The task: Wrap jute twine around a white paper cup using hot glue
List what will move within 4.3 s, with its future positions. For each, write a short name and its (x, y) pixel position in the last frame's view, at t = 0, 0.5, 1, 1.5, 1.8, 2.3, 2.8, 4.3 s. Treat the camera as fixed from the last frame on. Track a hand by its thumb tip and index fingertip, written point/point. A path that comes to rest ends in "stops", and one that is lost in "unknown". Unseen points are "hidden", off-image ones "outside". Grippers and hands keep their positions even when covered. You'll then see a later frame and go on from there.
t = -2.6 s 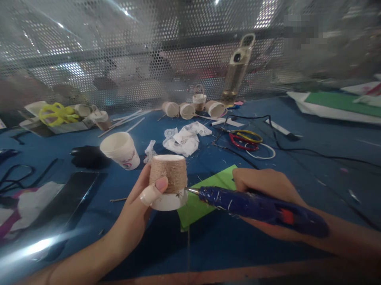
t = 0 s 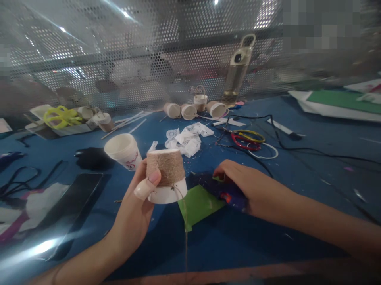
twine-wrapped paper cup: (166, 176) (171, 179) (177, 181) (188, 197) (195, 207) (195, 202) (194, 198) (200, 207)
blue hot glue gun: (224, 192) (210, 194) (222, 192) stops
jute twine strand: (186, 230) (193, 235) (198, 238) (217, 239) (218, 236) (214, 232) (214, 227) (219, 234)
left hand: (161, 162)/(164, 157) (168, 167)/(169, 160) (176, 172)/(176, 164) (183, 193)/(185, 171) (199, 215)/(193, 178) (199, 210)/(192, 174) (197, 206)/(188, 169) (201, 224)/(201, 181)
right hand: (227, 193)/(216, 182) (233, 202)/(225, 206) outside/(225, 281) outside (242, 280)/(228, 281) (234, 265)/(222, 274) (236, 261)/(225, 269) (237, 262)/(231, 277)

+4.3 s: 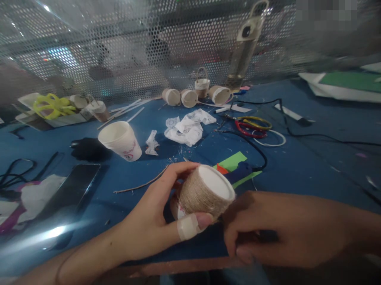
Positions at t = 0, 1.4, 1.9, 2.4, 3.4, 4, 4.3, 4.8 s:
twine-wrapped paper cup: (203, 197) (204, 199) (192, 182) (189, 180) (188, 180) (188, 182) (190, 184) (192, 185)
jute twine strand: (221, 223) hidden (233, 208) (222, 200) (235, 209) (228, 208) (228, 203) (228, 197)
left hand: (204, 215)/(204, 170) (207, 219)/(209, 174) (197, 185)/(186, 156) (196, 179)/(185, 156) (197, 186)/(185, 156) (194, 182)/(182, 157) (193, 184)/(186, 158) (196, 184)/(189, 159)
right hand: (241, 251)/(235, 265) (242, 254)/(238, 262) (236, 215)/(224, 217) (223, 204)/(220, 208) (241, 211)/(237, 223) (231, 216)/(234, 222) (230, 205)/(233, 211) (231, 193)/(229, 199)

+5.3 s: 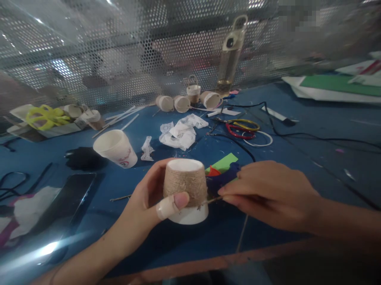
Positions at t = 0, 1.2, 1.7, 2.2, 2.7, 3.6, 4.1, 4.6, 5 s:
twine-wrapped paper cup: (186, 190) (167, 174) (172, 180) (188, 197) (202, 214) (204, 216) (208, 219) (209, 223) (213, 232)
jute twine strand: (219, 198) (216, 182) (223, 169) (246, 213) (244, 231) (244, 232) (246, 244) (242, 223) (240, 209)
left hand: (191, 190)/(185, 165) (159, 166)/(167, 152) (167, 171)/(174, 157) (194, 212)/(187, 168) (206, 242)/(208, 182) (211, 250)/(210, 186) (205, 260)/(212, 188) (218, 266)/(220, 191) (216, 283)/(222, 199)
right hand: (228, 193)/(220, 196) (219, 182)/(223, 192) (231, 172)/(226, 179) (223, 179)/(230, 191) (219, 183)/(225, 192) (217, 185)/(225, 192) (217, 185)/(223, 194) (217, 188)/(222, 195) (217, 192)/(219, 193)

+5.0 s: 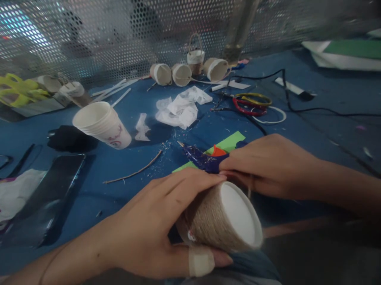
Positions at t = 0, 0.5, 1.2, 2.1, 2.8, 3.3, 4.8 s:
twine-wrapped paper cup: (221, 217) (220, 214) (194, 177) (171, 157) (177, 163) (177, 163) (217, 203)
jute twine strand: (249, 190) (269, 200) (255, 196) (243, 174) (231, 194) hidden (283, 198)
left hand: (223, 268)/(233, 181) (223, 260)/(243, 179) (196, 191)/(195, 147) (154, 150)/(168, 127) (166, 164)/(175, 134) (164, 165)/(174, 134) (219, 256)/(222, 155)
right hand: (225, 172)/(224, 174) (227, 170)/(224, 171) (235, 155)/(241, 169) (235, 185)/(238, 195) (245, 205)/(232, 213) unknown

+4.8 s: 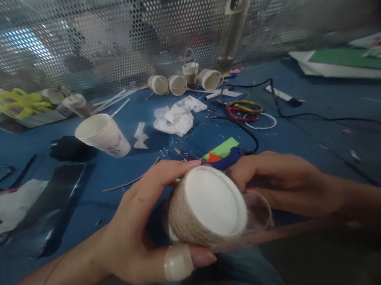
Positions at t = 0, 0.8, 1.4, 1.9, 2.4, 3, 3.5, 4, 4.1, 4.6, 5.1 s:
twine-wrapped paper cup: (204, 209) (184, 190) (185, 190) (184, 188) (182, 187) (190, 190) (171, 170) stops
jute twine strand: (266, 203) (249, 200) (247, 181) (248, 181) (243, 189) (233, 206) (233, 184) (225, 165) (226, 161) (224, 161) (224, 166)
left hand: (208, 259)/(207, 165) (184, 215)/(181, 149) (182, 208)/(181, 147) (181, 213)/(180, 148) (180, 206)/(177, 145) (195, 227)/(188, 151) (167, 175)/(169, 141) (158, 165)/(169, 143) (159, 167)/(168, 144) (159, 170)/(170, 146) (159, 171)/(170, 145)
right hand: (243, 200)/(237, 202) (250, 192)/(249, 196) (260, 177)/(259, 181) (265, 182)/(261, 186) (254, 191)/(253, 197) (226, 222)/(224, 231) (226, 200)/(235, 211) (221, 168)/(234, 181) (221, 164)/(231, 175) (216, 167)/(228, 177) (214, 173)/(225, 182)

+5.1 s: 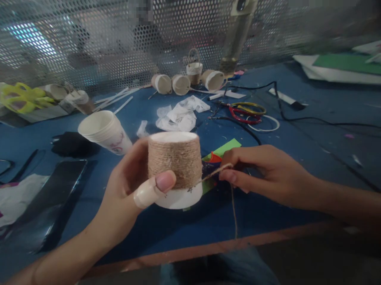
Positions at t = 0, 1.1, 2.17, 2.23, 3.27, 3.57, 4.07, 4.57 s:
twine-wrapped paper cup: (175, 169) (183, 177) (186, 177) (186, 177) (192, 183) (195, 185) stops
jute twine strand: (227, 166) (226, 186) (227, 192) (227, 192) (229, 202) stops
left hand: (164, 169)/(174, 143) (180, 186)/(180, 145) (187, 190)/(187, 149) (186, 190)/(186, 150) (194, 198)/(193, 149) (201, 207)/(198, 153) (197, 205)/(196, 153) (201, 209)/(200, 153)
right hand: (217, 173)/(227, 182) (216, 188)/(221, 197) (218, 196)/(219, 201) (218, 198)/(219, 201) unknown

